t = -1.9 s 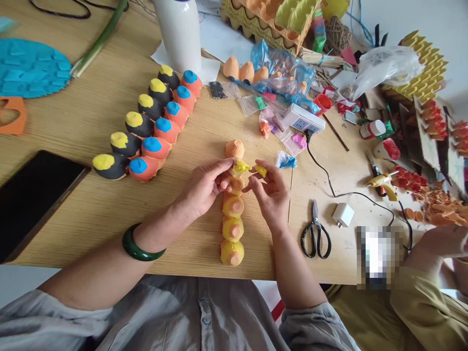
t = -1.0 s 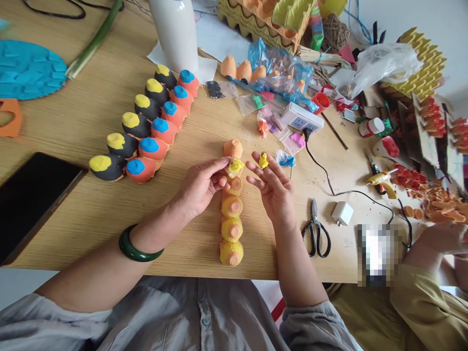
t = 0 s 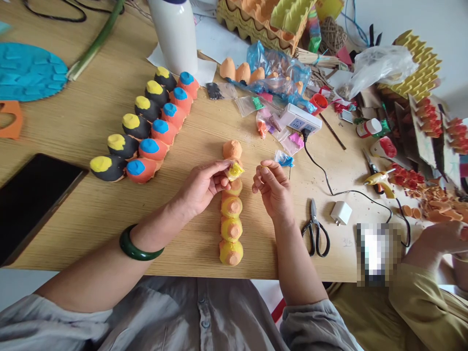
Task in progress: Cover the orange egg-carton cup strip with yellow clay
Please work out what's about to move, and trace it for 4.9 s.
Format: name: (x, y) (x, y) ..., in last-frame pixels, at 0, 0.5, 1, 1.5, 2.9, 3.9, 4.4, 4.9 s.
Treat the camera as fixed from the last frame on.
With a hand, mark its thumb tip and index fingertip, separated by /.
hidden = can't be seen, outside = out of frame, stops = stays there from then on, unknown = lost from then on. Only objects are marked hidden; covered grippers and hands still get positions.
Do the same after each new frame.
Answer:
small clear bag of yellow clay: (235, 172) (234, 171) (234, 171) (234, 177) (246, 186) (247, 176) (248, 179) (245, 174)
left hand: (233, 161)/(232, 167) (232, 161)/(231, 166) (231, 160)/(230, 166) (234, 165)/(233, 175) (252, 197)/(246, 183) (244, 175)/(246, 171) (251, 183)/(248, 176) (251, 180)/(242, 171)
right hand: (262, 168)/(262, 167) (265, 163)/(259, 163) (269, 160)/(261, 166) (260, 172)/(255, 172) (244, 178)/(257, 184) (250, 172)/(256, 176) (253, 172)/(251, 175) (250, 173)/(251, 179)

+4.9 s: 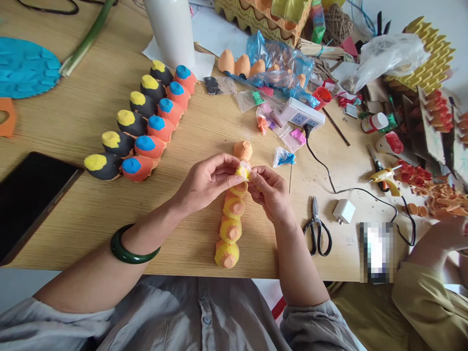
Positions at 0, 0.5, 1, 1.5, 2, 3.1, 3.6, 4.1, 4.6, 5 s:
small clear bag of yellow clay: (244, 172) (241, 174) (241, 174) (247, 181) (244, 178) (239, 172) (235, 175) (239, 176) (227, 189) (225, 189)
left hand: (250, 178)/(241, 169) (242, 175)/(241, 166) (241, 174)/(243, 169) (251, 178)/(251, 179) (245, 170)/(248, 177) (240, 162)/(241, 162) (248, 172)/(236, 176) (248, 174)/(234, 180) (246, 173)/(242, 173) (242, 165)/(234, 176)
right hand: (249, 171)/(250, 177) (253, 170)/(258, 180) (253, 169)/(253, 182) (249, 177)/(249, 187) (255, 176)/(251, 189) (254, 167)/(256, 181) (253, 167)/(251, 182) (261, 162)/(261, 186) (239, 182)/(246, 194) (240, 181)/(243, 191)

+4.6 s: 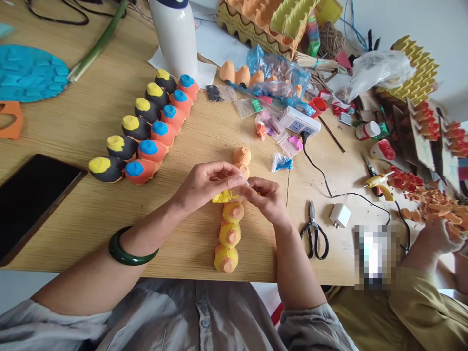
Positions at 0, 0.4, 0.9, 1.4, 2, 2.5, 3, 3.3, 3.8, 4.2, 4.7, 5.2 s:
small clear bag of yellow clay: (227, 192) (226, 192) (228, 194) (269, 166) (277, 144) (273, 142) stops
small piece of yellow clay: hidden hidden hidden hidden hidden (263, 168) (248, 182) (246, 173) (246, 175) (250, 182) (248, 178) (250, 183)
left hand: (246, 177)/(241, 177) (242, 169)/(234, 180) (244, 171)/(234, 183) (233, 158)/(233, 170) (233, 160)/(235, 172) (238, 168)/(243, 166) (250, 185)/(249, 180) (243, 176)/(246, 171) (242, 176)/(247, 174) (247, 184)/(251, 183) (244, 181)/(249, 179) (246, 186)/(253, 184)
right hand: (240, 185)/(245, 197) (240, 185)/(243, 194) (241, 186)/(247, 198) (278, 159)/(278, 170) (292, 136)/(290, 142) (262, 167)/(259, 155) (251, 172)/(252, 181) (256, 173)/(250, 168) (254, 176)/(244, 169) (252, 180)/(240, 169) (260, 175)/(244, 167) (254, 181)/(240, 170)

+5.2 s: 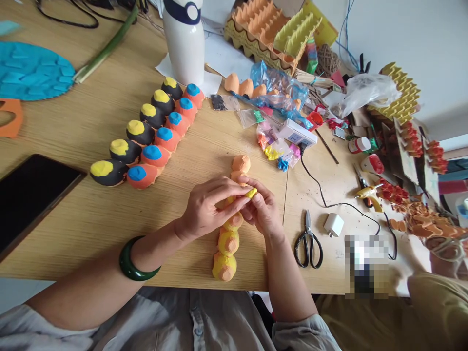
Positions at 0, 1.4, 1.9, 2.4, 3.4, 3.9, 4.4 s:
small piece of yellow clay: (252, 193) (258, 185) (263, 183) (252, 185) (237, 184) hidden hidden
left hand: (248, 196)/(255, 194) (247, 189)/(237, 198) (248, 189)/(235, 201) (247, 187)/(246, 176) (248, 189)/(249, 186) (234, 173)/(272, 176) unknown
right hand: (256, 192)/(241, 179) (258, 186)/(253, 185) (262, 184)/(254, 184) (257, 182)/(249, 185) (271, 181)/(257, 180) (211, 212)/(225, 168) (218, 187)/(225, 141)

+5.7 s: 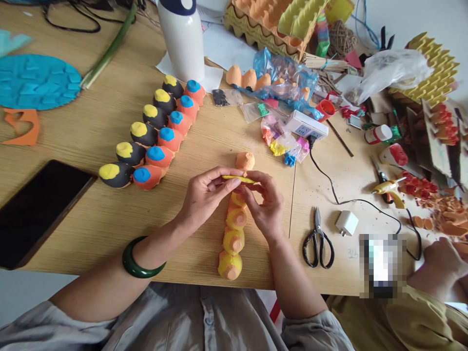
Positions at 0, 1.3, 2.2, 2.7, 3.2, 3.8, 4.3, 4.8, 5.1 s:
orange egg-carton cup strip partly covered in yellow clay: (237, 215) (237, 215) (237, 215) (237, 215) (237, 215) (237, 215) (237, 215) (233, 207) (234, 205)
small piece of yellow clay: (241, 178) (242, 186) (250, 192) (263, 173) (257, 178) (248, 185) (255, 184) (251, 182) (264, 180)
left hand: (243, 179)/(242, 175) (247, 183)/(242, 184) (241, 177)/(237, 183) (229, 169)/(232, 168) (234, 174)/(235, 170) (231, 173)/(233, 166) (234, 185)/(221, 199) (243, 181)/(234, 193) (248, 181)/(234, 199)
right hand: (242, 187)/(244, 176) (242, 189)/(241, 185) (252, 183)/(251, 181) (265, 171)/(260, 176) (260, 172)/(260, 171) (249, 179)/(248, 181) (254, 176)/(254, 182) (258, 175)/(254, 179) (261, 183)/(259, 177)

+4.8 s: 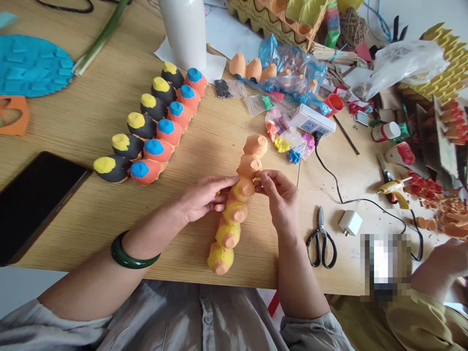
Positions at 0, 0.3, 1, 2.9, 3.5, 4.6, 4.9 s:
orange egg-carton cup strip partly covered in yellow clay: (237, 206) (239, 204) (238, 205) (198, 172) (218, 188) (238, 201) (240, 207)
small piece of yellow clay: (257, 179) (271, 178) (248, 186) (207, 128) (207, 128) (249, 187) (248, 191)
left hand: (247, 178)/(238, 190) (253, 179)/(237, 197) (252, 181)/(236, 199) (206, 134)/(195, 148) (231, 154)/(222, 169) (246, 177)/(237, 196) (246, 182)/(232, 199)
right hand: (263, 172)/(259, 177) (266, 180)/(265, 174) (252, 186)/(250, 191) (229, 171)/(219, 154) (271, 133)/(259, 141) (264, 175)/(250, 180) (257, 186)/(253, 190)

